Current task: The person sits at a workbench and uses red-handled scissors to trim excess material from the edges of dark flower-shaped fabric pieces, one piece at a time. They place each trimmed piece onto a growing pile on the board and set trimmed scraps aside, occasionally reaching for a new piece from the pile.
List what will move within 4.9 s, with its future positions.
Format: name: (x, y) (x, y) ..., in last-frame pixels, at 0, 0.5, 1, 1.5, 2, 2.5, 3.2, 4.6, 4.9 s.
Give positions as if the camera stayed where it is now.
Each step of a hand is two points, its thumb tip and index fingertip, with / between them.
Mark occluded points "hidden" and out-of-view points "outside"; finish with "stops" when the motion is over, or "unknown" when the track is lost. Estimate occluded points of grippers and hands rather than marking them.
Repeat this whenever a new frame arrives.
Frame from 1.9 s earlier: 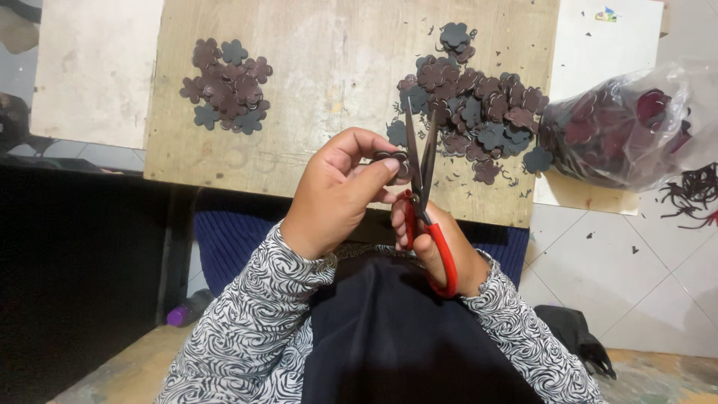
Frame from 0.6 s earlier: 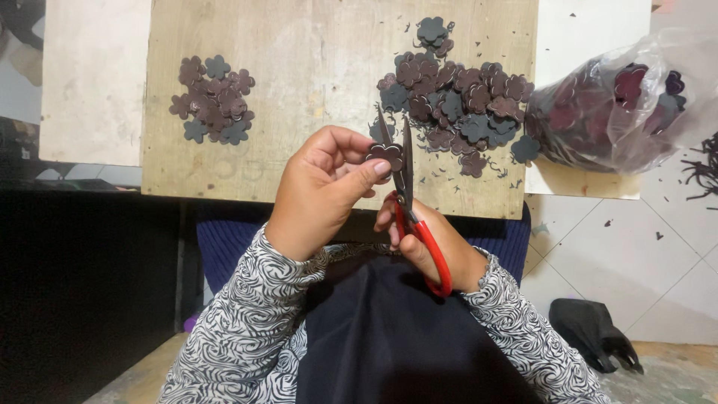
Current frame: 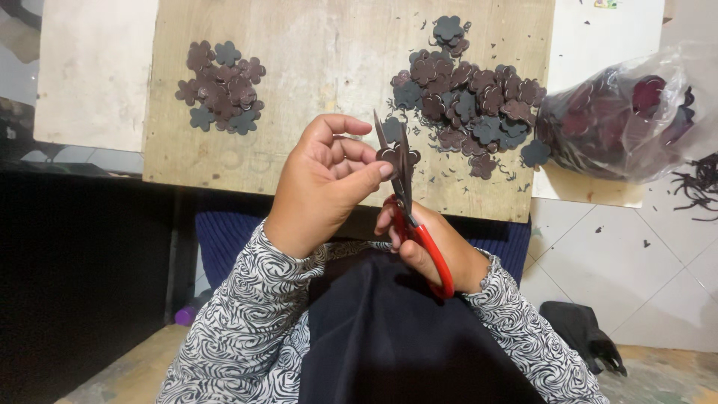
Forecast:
red-handled scissors: (406, 210) (389, 208) (393, 213) (399, 214) (402, 218) (402, 220) (402, 215) (404, 225) (406, 223)
dark brown flower-shaped fabric piece: (397, 160) (380, 162) (386, 167) (392, 166) (401, 177) (397, 178) (396, 173) (394, 195) (393, 191)
left hand: (382, 168)/(367, 131) (362, 168)/(344, 130) (368, 172)/(348, 138) (375, 172)/(351, 145) (387, 187)/(365, 161) (386, 186)/(369, 156) (386, 183)/(363, 160) (393, 201)/(386, 190) (393, 198)/(387, 188)
right hand: (405, 249)/(381, 225) (390, 256)/(365, 227) (398, 253)/(377, 236) (406, 255)/(384, 239) (407, 264)/(376, 227) (406, 269)/(374, 230) (400, 261)/(379, 228) (408, 274)/(375, 232) (413, 271)/(372, 225)

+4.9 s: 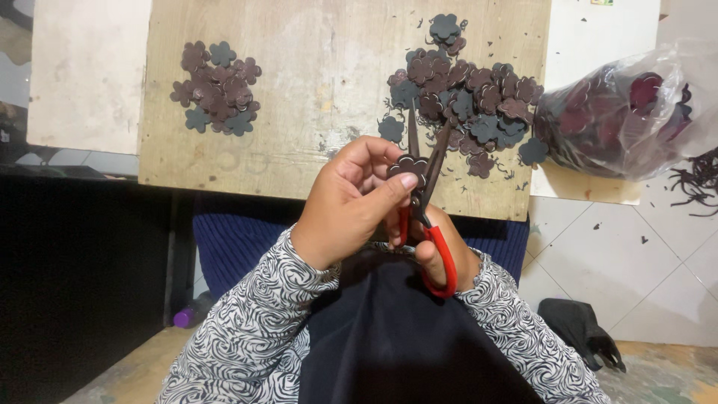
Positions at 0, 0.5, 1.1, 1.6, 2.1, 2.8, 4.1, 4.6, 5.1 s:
red-handled scissors: (420, 206) (424, 206) (426, 202) (422, 201) (419, 203) (415, 199) (408, 198) (403, 199) (399, 199)
dark brown flower-shaped fabric piece: (407, 172) (417, 175) (421, 172) (415, 170) (413, 172) (406, 168) (398, 167) (385, 169) (373, 169)
left hand: (407, 179)/(401, 170) (413, 183)/(403, 184) (415, 179)/(408, 179) (410, 172)/(409, 171) (408, 177)/(404, 178) (401, 172)/(397, 171) (401, 161)/(398, 159) (387, 164)/(386, 160) (378, 165)/(376, 157)
right hand: (430, 254)/(383, 211) (434, 253)/(397, 227) (432, 245)/(402, 224) (432, 246)/(398, 225) (425, 254)/(390, 222) (420, 242)/(395, 225) (414, 238)/(381, 210) (407, 242)/(388, 228) (395, 231)/(386, 227)

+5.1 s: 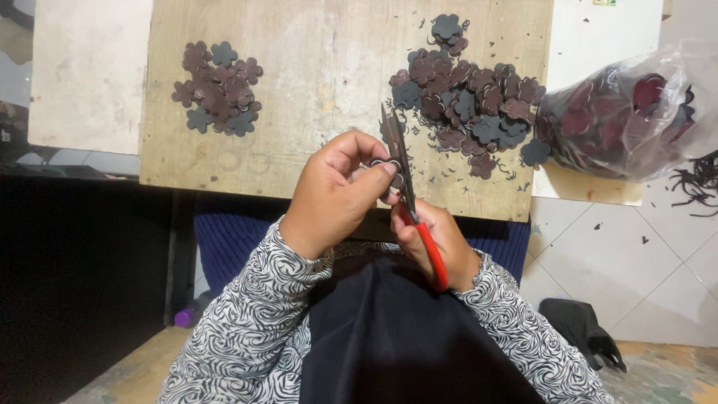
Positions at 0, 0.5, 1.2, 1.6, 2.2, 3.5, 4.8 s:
red-handled scissors: (409, 202) (415, 200) (407, 207) (402, 209) (397, 213) (405, 203) (413, 200)
dark brown flower-shaped fabric piece: (385, 173) (383, 156) (383, 156) (390, 156) (390, 167) (397, 159) (404, 154)
left hand: (390, 169)/(387, 161) (385, 164)/(391, 156) (379, 160)/(380, 138) (379, 164)/(381, 146) (371, 174)/(349, 147) (388, 169)/(364, 152) (395, 165)/(369, 154)
right hand: (406, 234)/(396, 230) (415, 241)/(390, 218) (405, 251)/(381, 216) (400, 253)/(379, 223) (402, 255)/(376, 233) (412, 249)/(378, 220) (417, 244)/(389, 217)

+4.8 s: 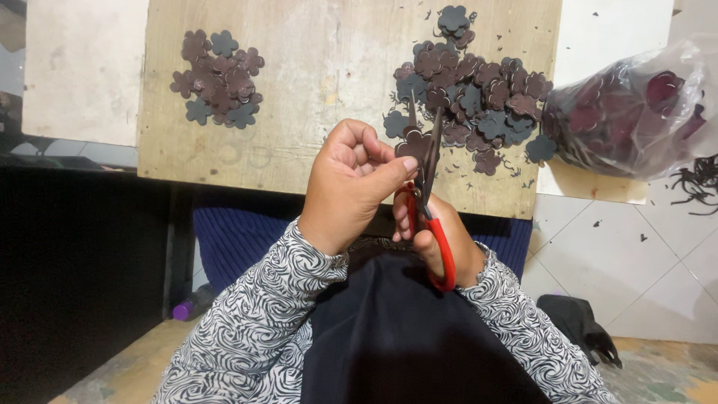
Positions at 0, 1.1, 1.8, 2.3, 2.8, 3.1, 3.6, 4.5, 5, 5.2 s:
dark brown flower-shaped fabric piece: (414, 150) (401, 157) (411, 166) (414, 167) (416, 169) (415, 168) (415, 168) (417, 171) (404, 165) (400, 165)
left hand: (405, 162)/(378, 150) (397, 164)/(387, 144) (408, 170)/(400, 162) (409, 168)/(405, 171) (412, 172)/(403, 169) (413, 171)/(405, 166) (413, 172)/(407, 166) (414, 172)/(407, 173) (404, 163)/(404, 158) (401, 161)/(401, 159)

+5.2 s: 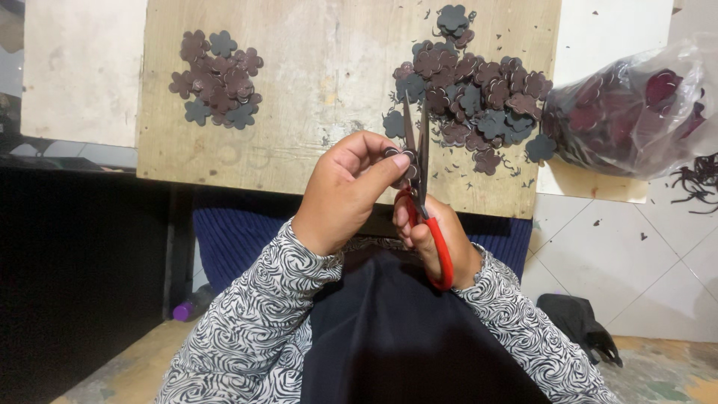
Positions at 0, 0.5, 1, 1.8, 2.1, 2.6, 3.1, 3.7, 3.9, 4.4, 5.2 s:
red-handled scissors: (418, 196) (414, 197) (416, 197) (409, 202) (411, 200) (412, 201) (410, 204) (409, 204) (410, 204) (417, 205) (438, 187)
dark brown flower-shaped fabric piece: (401, 164) (386, 155) (387, 157) (388, 151) (391, 151) (390, 153) (387, 156) (385, 157) (390, 160) (401, 168) (406, 164)
left hand: (401, 161)/(401, 158) (392, 157)/(391, 152) (385, 157)/(390, 146) (389, 153)/(374, 125) (393, 153)/(374, 127) (391, 156)/(372, 132) (384, 158)/(362, 134) (382, 158)/(359, 135) (383, 160)/(365, 136) (397, 171)/(392, 160) (400, 167)/(392, 164)
right hand: (421, 233)/(399, 221) (412, 230)/(403, 230) (416, 238)/(391, 215) (409, 241)/(385, 216) (406, 241)/(389, 213) (410, 240)/(397, 225) (414, 242)/(398, 231) (411, 241)/(398, 232) (417, 244)/(395, 229) (426, 245)/(390, 218) (451, 220)/(406, 208)

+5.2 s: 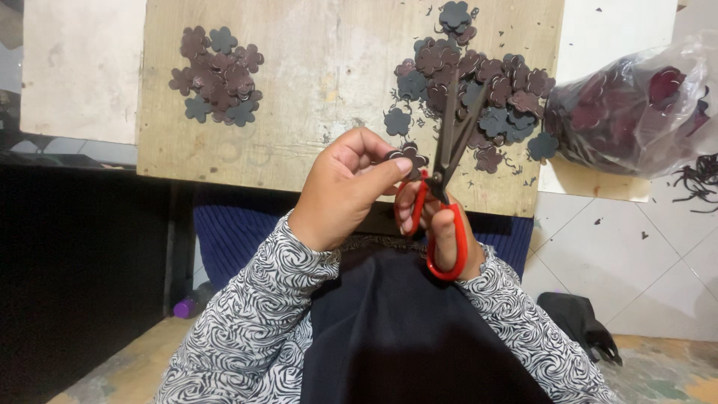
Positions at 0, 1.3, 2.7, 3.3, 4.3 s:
red-handled scissors: (439, 184) (449, 120) (415, 108) (406, 115) (410, 117)
dark brown flower-shaped fabric piece: (406, 160) (354, 120) hidden hidden hidden
left hand: (400, 164)/(392, 161) (359, 123)/(358, 117) (368, 105)/(358, 106) (375, 96)/(363, 101) (373, 103)/(361, 108)
right hand: (451, 218)/(406, 206) (430, 136)/(421, 150) (386, 124)/(395, 134) (381, 121)/(395, 125) (384, 129)/(393, 134)

